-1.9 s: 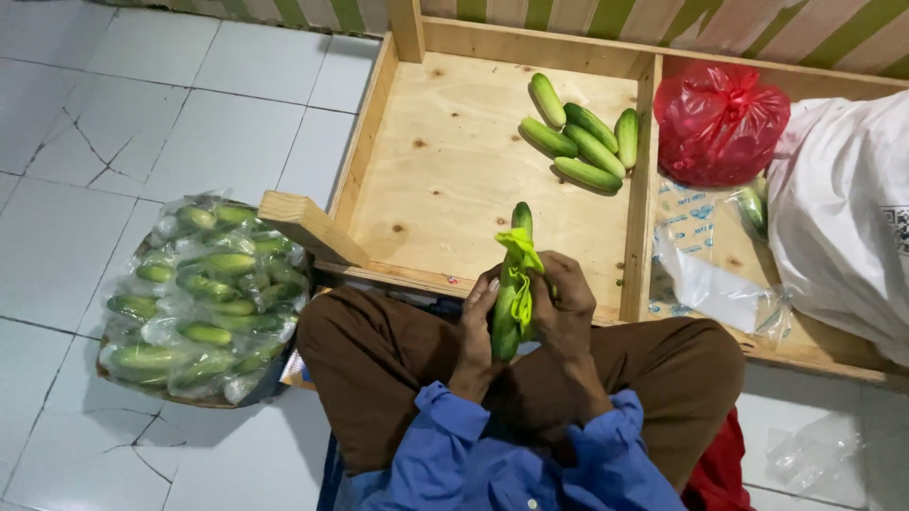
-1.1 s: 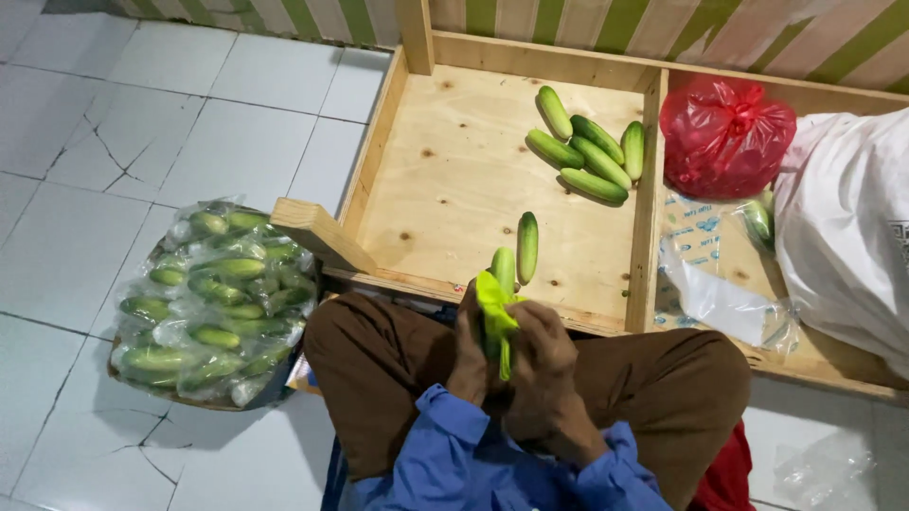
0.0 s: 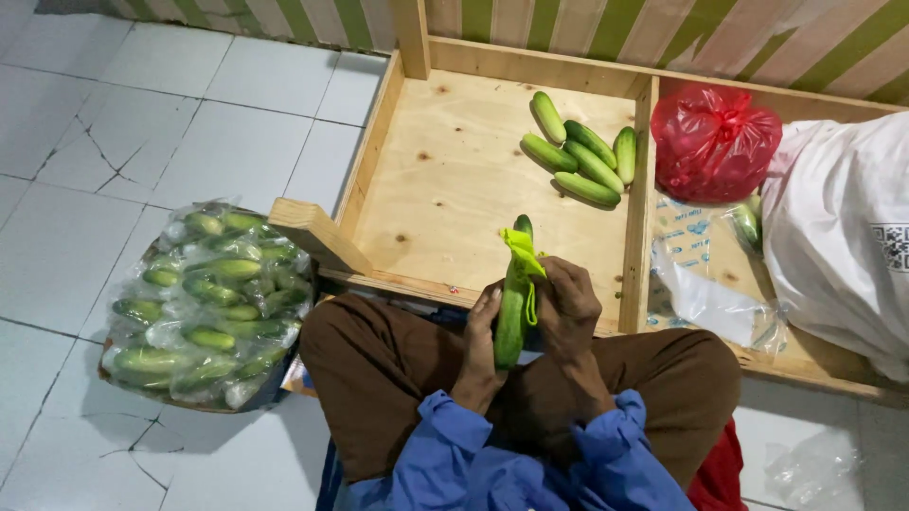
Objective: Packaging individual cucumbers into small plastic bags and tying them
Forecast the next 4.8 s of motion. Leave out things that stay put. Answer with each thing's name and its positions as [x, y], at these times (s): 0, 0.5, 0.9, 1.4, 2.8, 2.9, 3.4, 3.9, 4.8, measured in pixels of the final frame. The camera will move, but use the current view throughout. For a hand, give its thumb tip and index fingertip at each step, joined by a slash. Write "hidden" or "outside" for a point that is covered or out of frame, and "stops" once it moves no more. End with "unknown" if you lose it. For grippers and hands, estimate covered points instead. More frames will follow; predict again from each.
green cucumber: [511, 318] [509, 320] [496, 296] [513, 322] [575, 285] [595, 281] [619, 272] stops
yellow-green cloth: [523, 258] [521, 271] [485, 355] [529, 275] [499, 329] stops
pack of clear plastic bags: [713, 302] [713, 302] [713, 302] [713, 302] [713, 302] [713, 302] [717, 305] [714, 299] [695, 272]
left hand: [499, 287]/[510, 274] [510, 285]/[514, 273] [480, 282]/[495, 293] [511, 285]/[521, 286] [573, 264]/[580, 268] [598, 261]/[600, 265] [626, 250]/[622, 259] [647, 253]/[627, 253] [642, 273]/[627, 264]
right hand: [535, 274]/[539, 266] [539, 283]/[537, 272] [506, 375]/[495, 355] [546, 286]/[541, 278] [642, 280]/[643, 276] [642, 281]/[645, 268] [640, 275]/[653, 260] [664, 268]/[657, 257] [652, 281]/[646, 272]

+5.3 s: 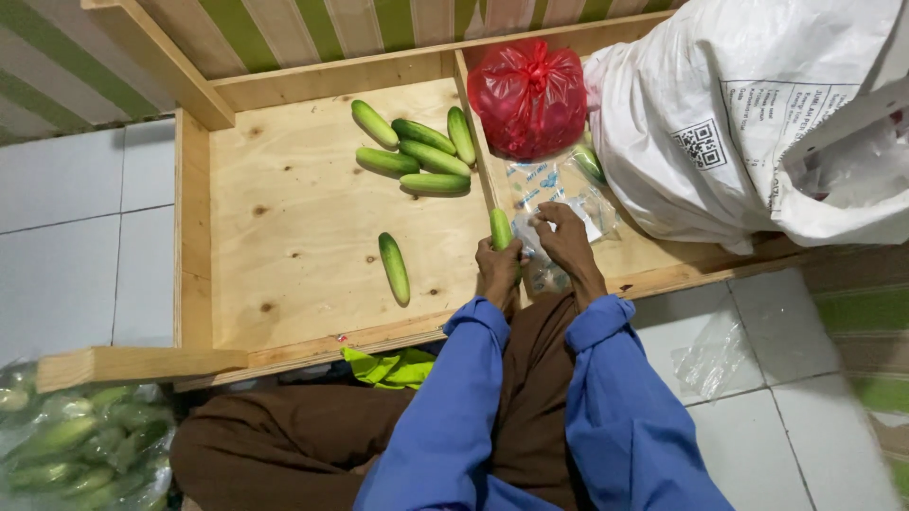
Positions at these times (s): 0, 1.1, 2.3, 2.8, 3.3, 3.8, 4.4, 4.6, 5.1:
green cucumber: [503, 241] [506, 256] [408, 301] [431, 306] [454, 305] [451, 314] [470, 305] [473, 303] [425, 309]
small clear plastic bag: [531, 244] [513, 256] [392, 302] [406, 289] [363, 300] [356, 282] [379, 308] [361, 294] [361, 293]
left hand: [519, 243]/[501, 238] [497, 215]/[522, 236] [385, 287]/[397, 274] [430, 298]/[442, 305] [358, 298]/[352, 281] [384, 302]/[375, 287] [342, 294]/[339, 299] [313, 299]/[316, 298] [366, 297]/[352, 299]
right hand: [535, 224]/[532, 221] [519, 252]/[510, 248] [422, 314]/[402, 295] [422, 290]/[420, 289] [431, 275]/[432, 271] [419, 310]/[420, 297] [437, 291]/[443, 283] [441, 290]/[447, 281] [382, 300]/[394, 277]

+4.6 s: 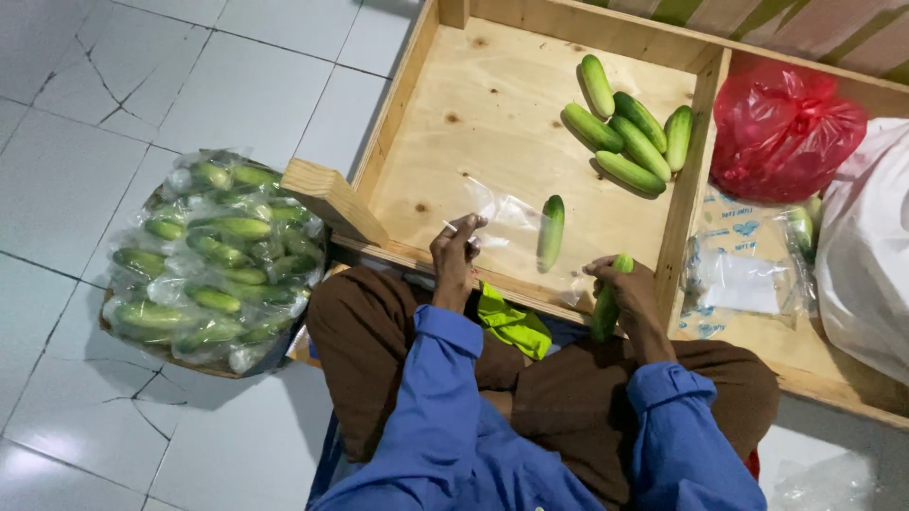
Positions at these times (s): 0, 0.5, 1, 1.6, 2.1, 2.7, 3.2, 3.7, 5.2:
green cucumber: [611, 297] [581, 279] [551, 265] [539, 304] [541, 327] [550, 297] [545, 298] [530, 275] [521, 269]
small clear plastic bag: [514, 234] [525, 234] [518, 237] [512, 241] [520, 248] [527, 253] [520, 263] [530, 277] [525, 269]
left hand: [475, 216]/[476, 218] [523, 240]/[512, 234] [505, 249]/[508, 250] [494, 234]/[490, 232] [513, 269]/[520, 258] [531, 288]/[545, 281] [530, 280]/[546, 268] [528, 259]/[544, 243] [520, 244]/[532, 244]
right hand: [587, 269]/[594, 264] [547, 250]/[565, 235] [535, 258]/[537, 250] [552, 266]/[535, 256] [518, 316]/[532, 281] [544, 309]/[563, 270] [561, 289]/[553, 292] [542, 283]/[541, 283] [552, 278]/[552, 236]

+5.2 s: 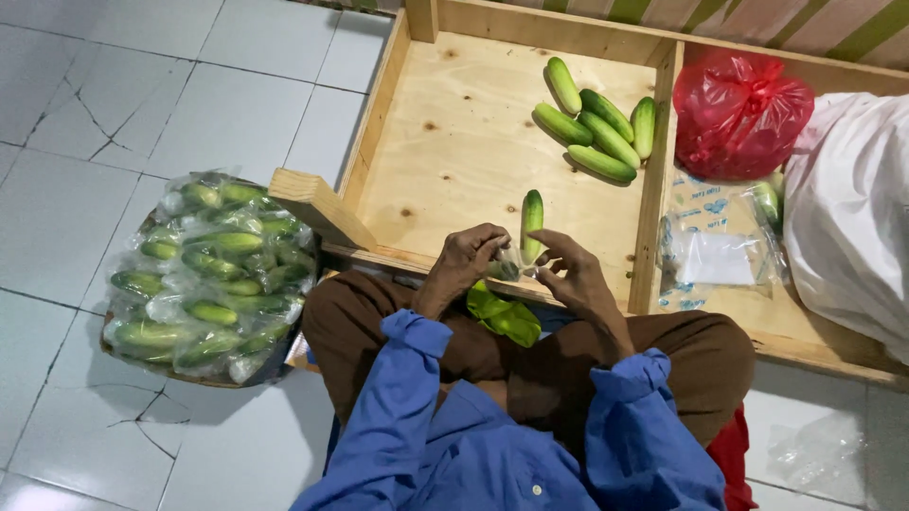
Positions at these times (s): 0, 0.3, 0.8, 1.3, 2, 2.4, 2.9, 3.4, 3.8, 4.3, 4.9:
left hand: [503, 238]/[514, 237] [495, 244]/[496, 235] [496, 239]/[506, 239] [510, 244]/[502, 243] [527, 245]/[521, 243] [524, 253]/[523, 248] [513, 246]/[511, 242] [519, 239]/[515, 239] [524, 256]/[519, 246] [516, 248]/[503, 234] [526, 248]/[530, 242]
right hand: [537, 269]/[533, 229] [538, 252]/[533, 247] [535, 250]/[535, 246] [536, 245]/[533, 240] [523, 256]/[524, 240] [525, 256]/[532, 247] [539, 245]/[542, 240] [528, 255]/[532, 245] [527, 267]/[526, 254] [520, 260]/[526, 246] [533, 252]/[538, 244]

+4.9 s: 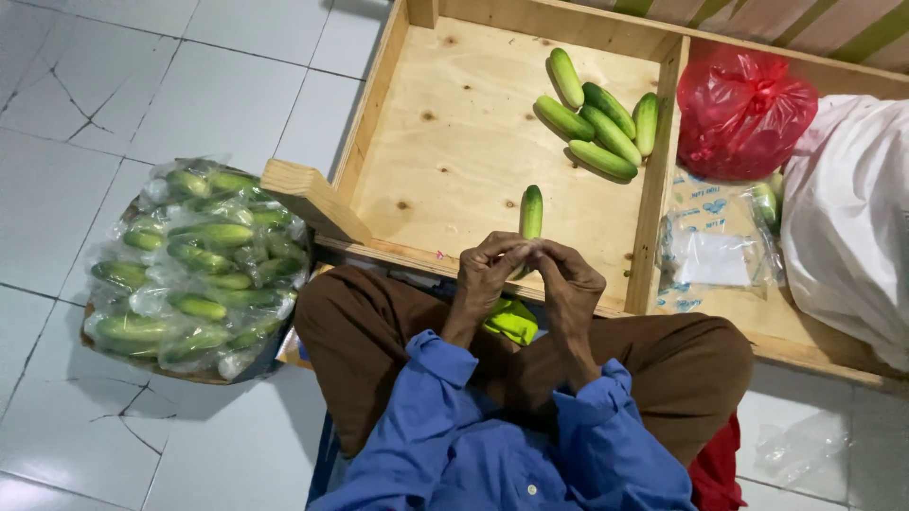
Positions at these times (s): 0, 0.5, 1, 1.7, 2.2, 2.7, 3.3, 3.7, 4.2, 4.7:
green cucumber: [521, 265] [523, 267] [515, 275] [510, 252] [513, 274] [499, 271] [492, 225] [505, 276] [498, 279] [491, 281]
small clear plastic bag: [523, 261] [525, 263] [518, 271] [510, 251] [515, 271] [498, 275] [491, 221] [499, 271] [496, 268] [489, 269]
left hand: [526, 248]/[531, 241] [532, 250]/[528, 237] [529, 257]/[523, 238] [505, 251]/[503, 229] [516, 280]/[509, 261] [513, 286]/[510, 293] [499, 284]/[506, 276] [490, 262]/[491, 255] [490, 267]/[489, 257] [489, 268]/[483, 255]
right hand: [534, 252]/[539, 244] [538, 254]/[543, 245] [557, 285]/[550, 250] [525, 243]/[530, 241] [532, 274]/[533, 270] [523, 311]/[526, 305] [506, 293]/[499, 289] [504, 270]/[500, 262] [500, 259]/[499, 257] [498, 265]/[494, 256]

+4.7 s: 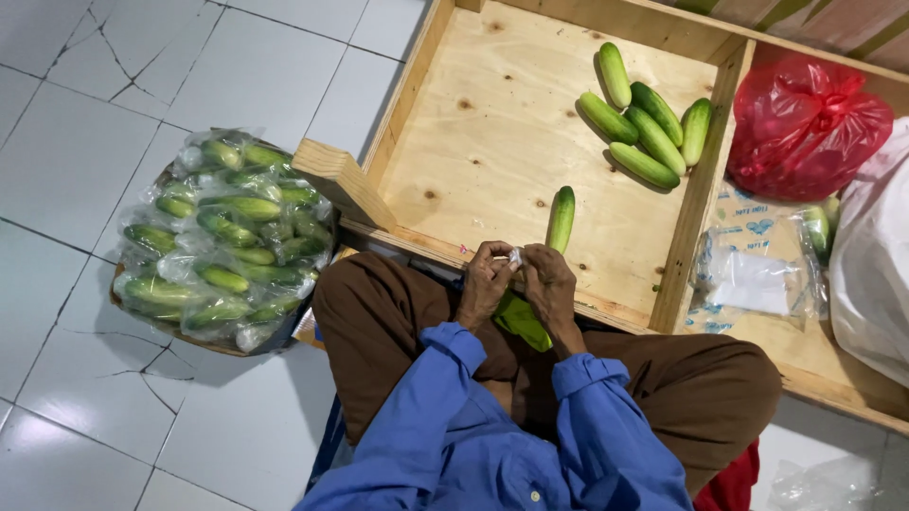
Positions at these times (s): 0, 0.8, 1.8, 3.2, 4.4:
green cucumber: [517, 277] [523, 277] hidden [476, 251] [165, 269]
small clear plastic bag: [516, 264] [523, 264] [520, 274] [482, 247] [165, 269]
left hand: [516, 264]/[511, 249] [520, 260]/[520, 242] [519, 261]/[521, 264] [449, 263]/[477, 247] [125, 267]/[114, 271]
right hand: [526, 261]/[522, 251] [525, 261]/[523, 265] [532, 281]/[525, 260] [503, 240]/[506, 228] [242, 277]/[253, 272]

